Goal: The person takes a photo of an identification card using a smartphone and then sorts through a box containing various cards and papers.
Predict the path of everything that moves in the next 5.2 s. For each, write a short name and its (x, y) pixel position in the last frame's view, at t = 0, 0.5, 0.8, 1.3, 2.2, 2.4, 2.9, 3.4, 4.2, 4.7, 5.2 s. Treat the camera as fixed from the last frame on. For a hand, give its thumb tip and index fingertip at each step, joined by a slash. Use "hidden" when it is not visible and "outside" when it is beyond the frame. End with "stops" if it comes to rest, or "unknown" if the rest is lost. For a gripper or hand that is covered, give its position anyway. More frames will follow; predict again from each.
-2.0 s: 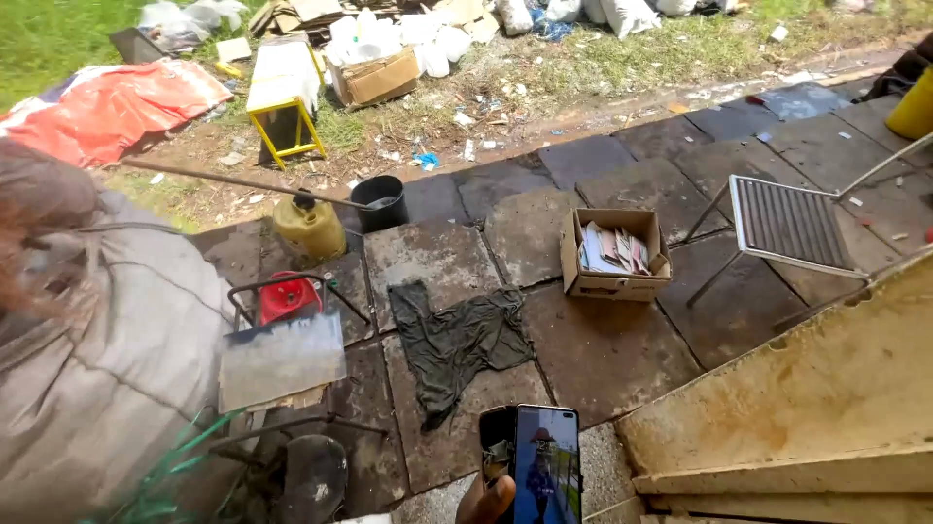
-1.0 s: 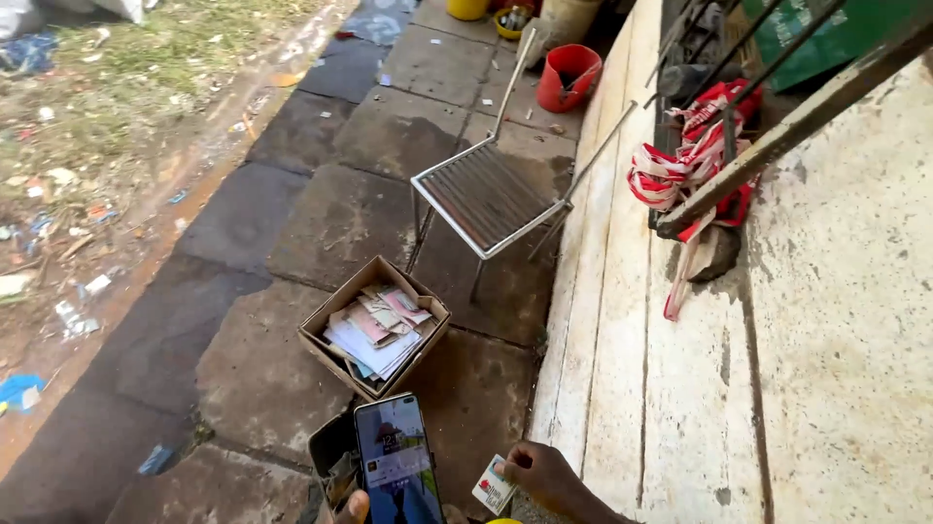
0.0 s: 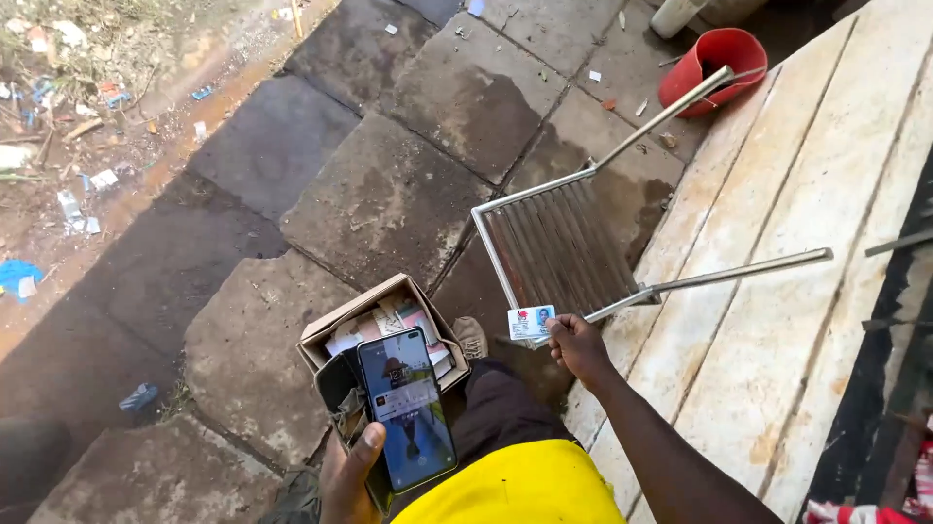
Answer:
smartphone in black flip case: (405, 409) (416, 347) (422, 269) (469, 250) (531, 221) stops
white photo ID card: (531, 322) (530, 247) (523, 220) (518, 223) (541, 207) hidden hidden hidden hidden hidden hidden
left hand: (376, 418)/(352, 387) (383, 377)/(375, 370) (409, 281)/(387, 273) (463, 251)/(437, 248) (529, 220)/(516, 217) (532, 218)/(518, 213) (533, 220)/(510, 213) (539, 221)/(515, 208) (531, 222)/(512, 211) (526, 221)/(515, 213) (527, 220)/(519, 213)
right hand: (551, 329)/(549, 330) (545, 237)/(543, 239) (538, 224)/(536, 226) (537, 219)/(535, 222) (548, 234)/(538, 221) (544, 241)/(539, 220) (550, 211)/(534, 218) (534, 220)/(534, 223) (543, 218)/(532, 225) (553, 228)/(534, 226) (556, 243)/(539, 226)

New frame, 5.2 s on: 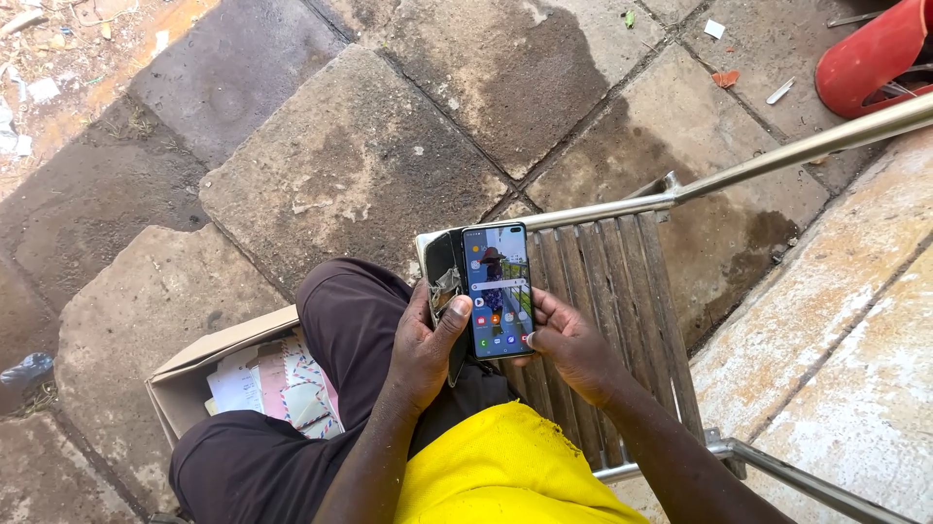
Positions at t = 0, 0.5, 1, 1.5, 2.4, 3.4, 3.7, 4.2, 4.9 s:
left hand: (466, 300)/(464, 271) (461, 299)/(453, 263) (464, 302)/(453, 264) (469, 305)/(457, 266) (488, 290)/(475, 263) (487, 287)/(472, 264) (488, 282)/(475, 260) (497, 278)/(477, 261) (489, 281)/(473, 262)
right hand: (535, 343)/(517, 290) (529, 364)/(511, 294) (529, 375)/(510, 301) (533, 379)/(516, 308) (536, 363)/(523, 305) (532, 357)/(519, 300) (532, 354)/(519, 300) (533, 355)/(520, 301) (519, 353)/(515, 301)

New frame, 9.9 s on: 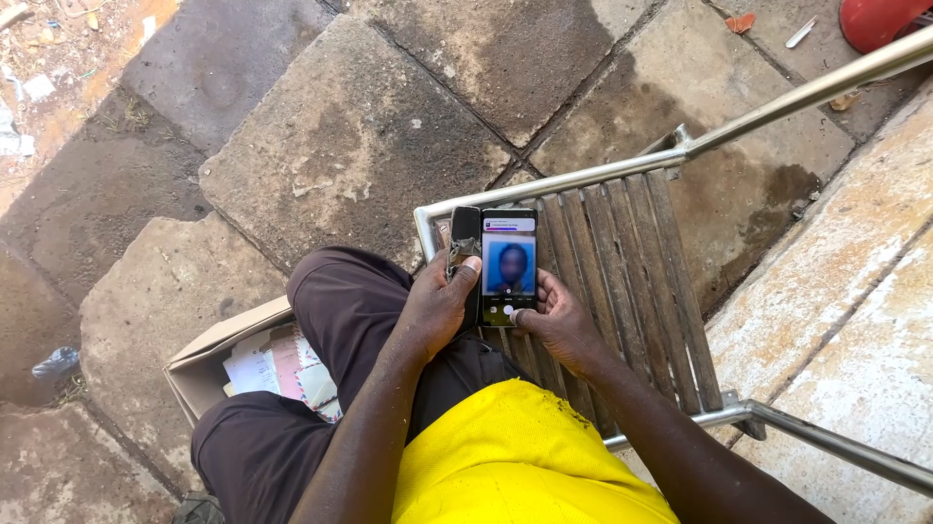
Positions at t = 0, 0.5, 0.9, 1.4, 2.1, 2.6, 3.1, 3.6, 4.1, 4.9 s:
left hand: (495, 244)/(468, 235) (489, 248)/(472, 234) (487, 249)/(477, 234) (488, 249)/(478, 235) (486, 249)/(479, 234) (482, 249)/(478, 236) (477, 250)/(479, 238) (477, 251)/(479, 241) (477, 251)/(479, 241) (484, 249)/(476, 233)

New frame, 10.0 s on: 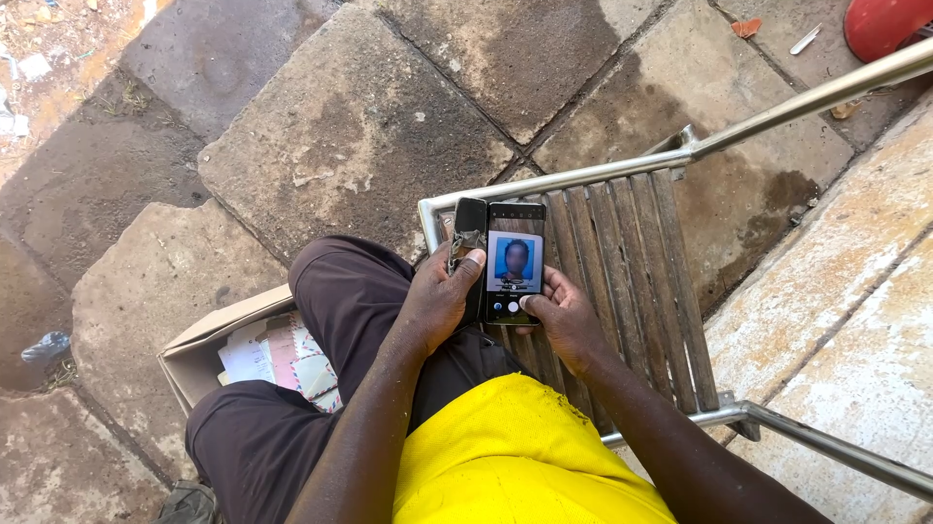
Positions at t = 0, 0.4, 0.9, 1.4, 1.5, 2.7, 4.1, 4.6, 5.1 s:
smartphone in black flip case: (513, 262) (513, 263) (513, 264) (513, 264) (513, 263) (511, 264) (514, 271) (521, 276) (521, 285)
left hand: (491, 238)/(479, 225) (491, 238)/(479, 224) (493, 236)/(482, 224) (499, 234)/(477, 226) (500, 233)/(476, 224) (498, 237)/(478, 228) (489, 267)/(453, 241) (493, 275)/(479, 247) (475, 291)/(471, 264)
right hand: (528, 304)/(528, 268) (525, 303)/(525, 266) (526, 304)/(526, 267) (525, 304)/(524, 268) (524, 304)/(523, 267) (526, 304)/(522, 269) (537, 319)/(530, 278) (550, 324)/(544, 279) (570, 288)/(578, 269)

